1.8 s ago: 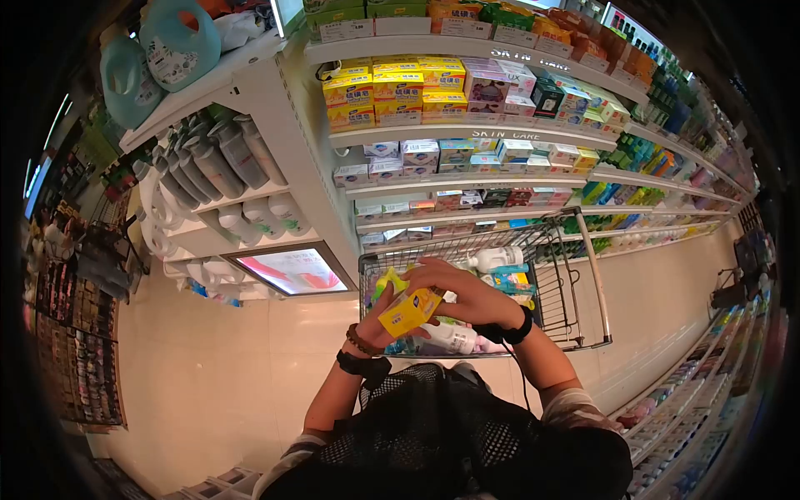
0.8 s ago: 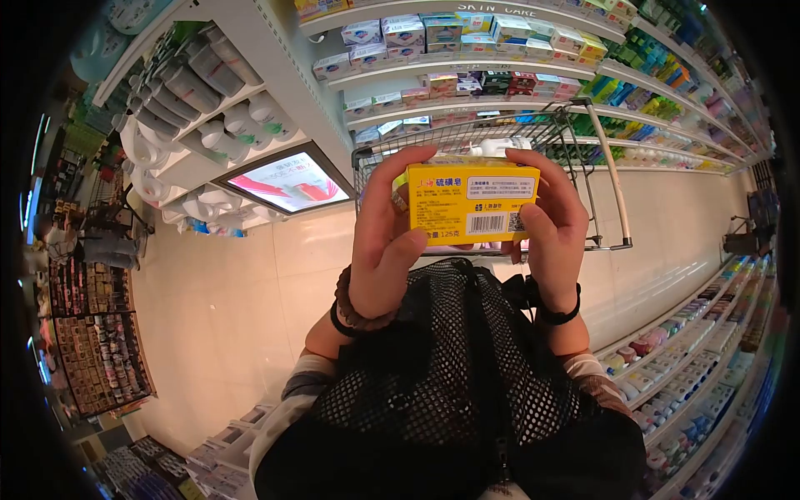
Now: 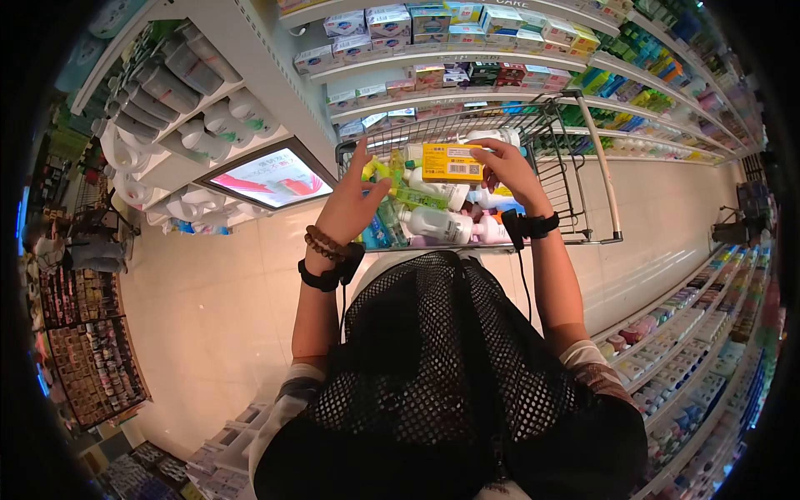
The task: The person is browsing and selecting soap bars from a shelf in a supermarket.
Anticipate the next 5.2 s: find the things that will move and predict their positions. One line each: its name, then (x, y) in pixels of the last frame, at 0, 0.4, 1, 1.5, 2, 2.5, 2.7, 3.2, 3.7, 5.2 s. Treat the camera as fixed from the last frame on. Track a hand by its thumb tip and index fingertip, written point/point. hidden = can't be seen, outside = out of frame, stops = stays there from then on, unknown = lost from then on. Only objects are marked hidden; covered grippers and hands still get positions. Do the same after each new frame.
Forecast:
yellow sulfur soap box: (452, 162) (435, 215) stops
purple Lux soap box: hidden hidden outside (409, 203) (449, 224) (419, 238) (421, 238) (418, 237) (410, 230) (430, 174)
left hand: (368, 198)/(350, 166) (332, 263)/(316, 255) (324, 279)/(311, 277) (379, 180)/(418, 172) (410, 243)/(412, 173) (384, 257)/(383, 185) (384, 255)/(382, 182) (383, 253)/(382, 183) (379, 239)/(377, 175) (425, 188)/(412, 164)
right hand: (472, 158)/(469, 160) (461, 179)/(455, 172) outside (439, 205)/(424, 198) (493, 215)/(484, 173) (471, 220)/(457, 177) (471, 223)/(457, 180) (469, 223)/(456, 183) (460, 212)/(448, 173) (446, 162)/(434, 163)

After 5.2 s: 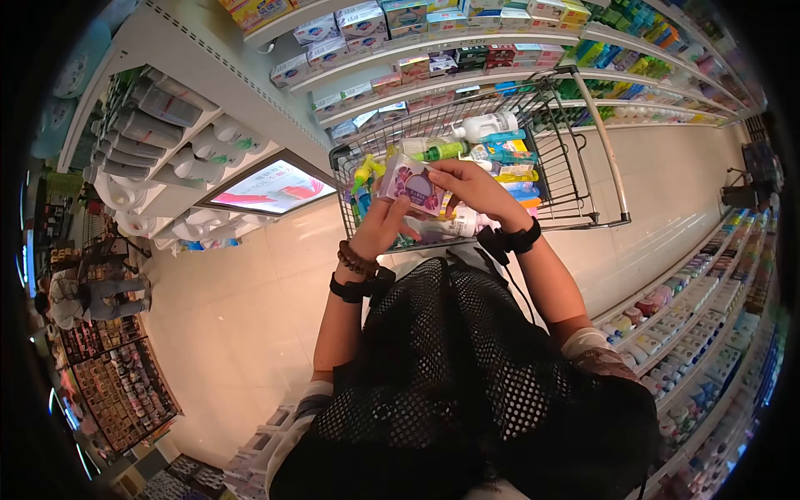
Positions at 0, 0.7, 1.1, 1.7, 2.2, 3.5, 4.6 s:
purple Lux soap box: (415, 185) (494, 193) (488, 195) (484, 182) (474, 198) (476, 157) (476, 157)
left hand: (412, 199)/(398, 171) (397, 269)/(377, 259) (409, 267)/(390, 260) (403, 280)/(383, 276) (403, 286)/(385, 283) (391, 286)/(373, 283) (405, 223)/(396, 205)
right hand: (432, 169)/(420, 169) (497, 198)/(492, 191) (485, 204)/(486, 194) (480, 175)/(480, 172) (471, 208)/(476, 201) (515, 10)/(509, 2) outside

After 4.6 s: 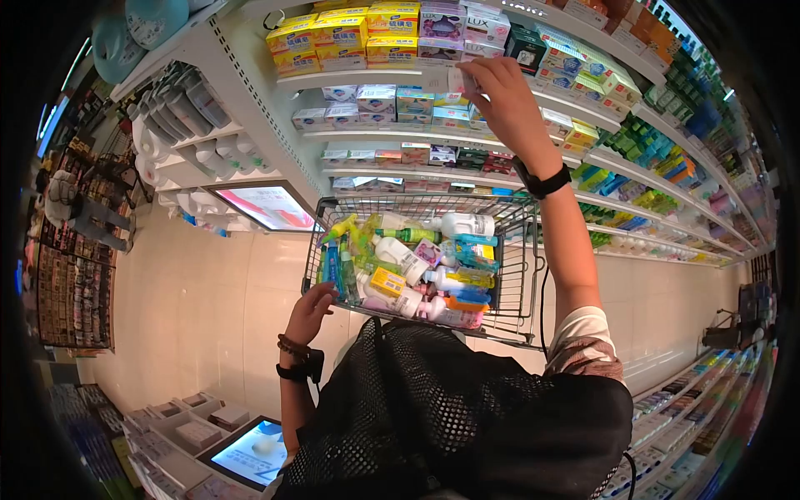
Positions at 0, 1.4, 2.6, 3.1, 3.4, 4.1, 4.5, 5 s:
pink and white Lux soap box: (448, 80) (386, 326) (379, 325) (381, 323) (379, 323) (346, 283) (429, 226) (436, 245)
left hand: (335, 281)/(338, 264) (361, 350)/(386, 280) (354, 353)/(383, 281) (358, 352)/(386, 280) (360, 342)/(384, 275) (348, 260)/(386, 280) (315, 262)/(336, 261) (288, 299)/(299, 295)
right hand: (464, 114)/(452, 89) (402, 303)/(426, 298) (395, 301)/(425, 301) (397, 298)/(427, 298) (395, 295)/(430, 297) (366, 265)/(360, 246) (449, 222)/(452, 219) (458, 242)/(457, 235)

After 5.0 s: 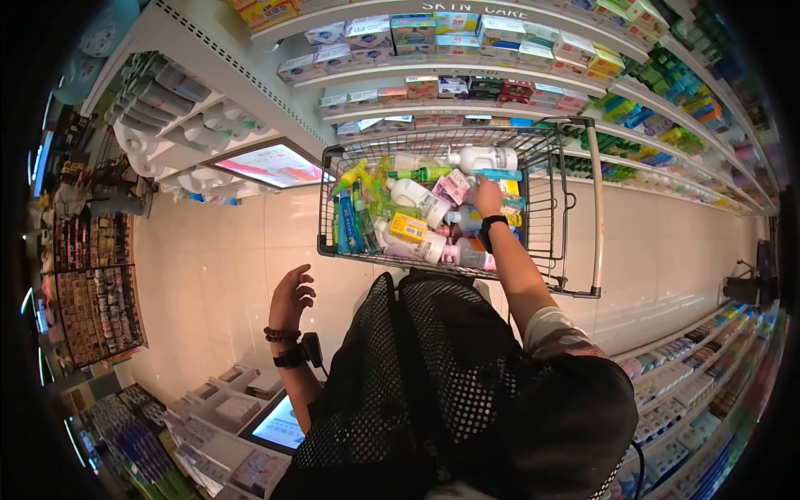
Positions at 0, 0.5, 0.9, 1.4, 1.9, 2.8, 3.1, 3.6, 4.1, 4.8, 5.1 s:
dark green Luolan soap box: hidden outside outside outside (402, 231) (403, 243) (400, 245) (393, 247) (396, 243) (398, 248) (406, 239)
left hand: (297, 272)/(309, 264) (309, 275)/(322, 267) (311, 274)/(324, 265) (318, 256)/(331, 247) (409, 249)/(426, 197) (384, 276)/(399, 202) (364, 275)/(396, 199) (356, 270)/(394, 198) (354, 258)/(390, 188) (394, 312)/(379, 176) (393, 265)/(383, 177)
right hand: (477, 181)/(475, 174) (470, 168)/(462, 158) outside (520, 12)/outside (454, 205)/(426, 182) (443, 248)/(435, 195) (439, 258)/(431, 196) (429, 268)/(424, 194) (432, 262)/(426, 191) (416, 266)/(420, 180) (411, 263)/(422, 181)

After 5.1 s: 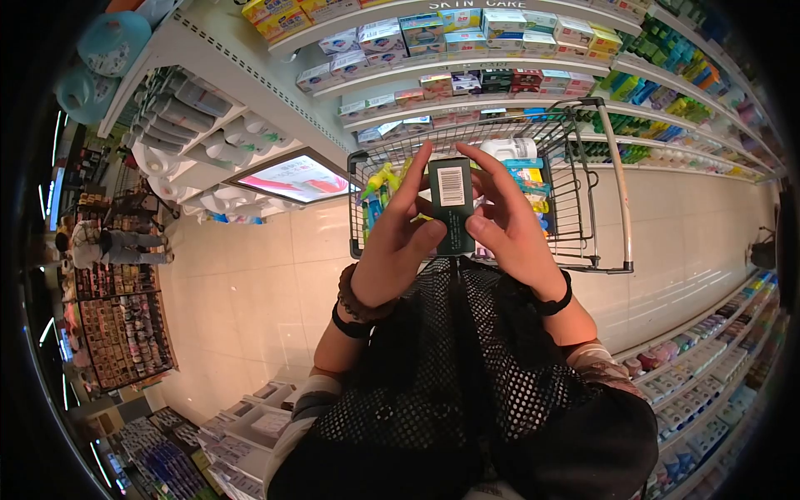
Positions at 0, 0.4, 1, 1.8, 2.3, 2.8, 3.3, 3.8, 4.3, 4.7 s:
dark green Luolan soap box: (451, 206) (443, 206) (440, 217) (467, 215) (517, 265) (514, 268) (513, 260) (508, 236) (511, 210) (530, 155)
left hand: (446, 225)/(424, 149) (424, 196)/(419, 162) (405, 191)/(426, 175) (456, 236)/(430, 200) (474, 281)/(483, 276) (477, 281)/(483, 267) (475, 271)/(490, 258) (459, 242)/(481, 227) (386, 275)/(374, 259) (391, 281)/(377, 270)
right hand: (460, 227)/(461, 149) (456, 223)/(481, 165) (467, 218)/(480, 166) (479, 231)/(490, 147) (501, 222)/(467, 221) (498, 232)/(466, 235) (499, 222)/(466, 226) (487, 203)/(455, 196) (517, 195)/(525, 190) (531, 171)/(538, 157)

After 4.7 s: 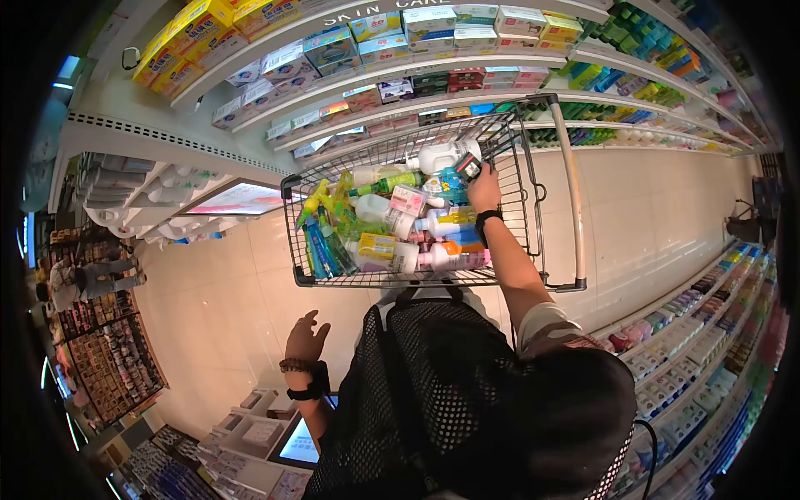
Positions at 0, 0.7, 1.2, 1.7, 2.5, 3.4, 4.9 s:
dark green Luolan soap box: (469, 167) (468, 170) (465, 178) (467, 193) stops
blue and white soap box: hidden hidden hidden outside (421, 156) (377, 345) (386, 372)
left hand: (327, 324)/(314, 312) (337, 322)/(323, 308) (353, 321)/(337, 309) (353, 322)/(337, 311) (344, 254)/(363, 227) (388, 397)/(323, 369) (389, 422)/(341, 423)
right hand: (473, 182)/(480, 166) (468, 178)/(458, 154) (474, 189)/(456, 167) (478, 102)/(469, 87) (450, 194)/(432, 181) (415, 375)/(412, 331) (414, 416)/(418, 374)

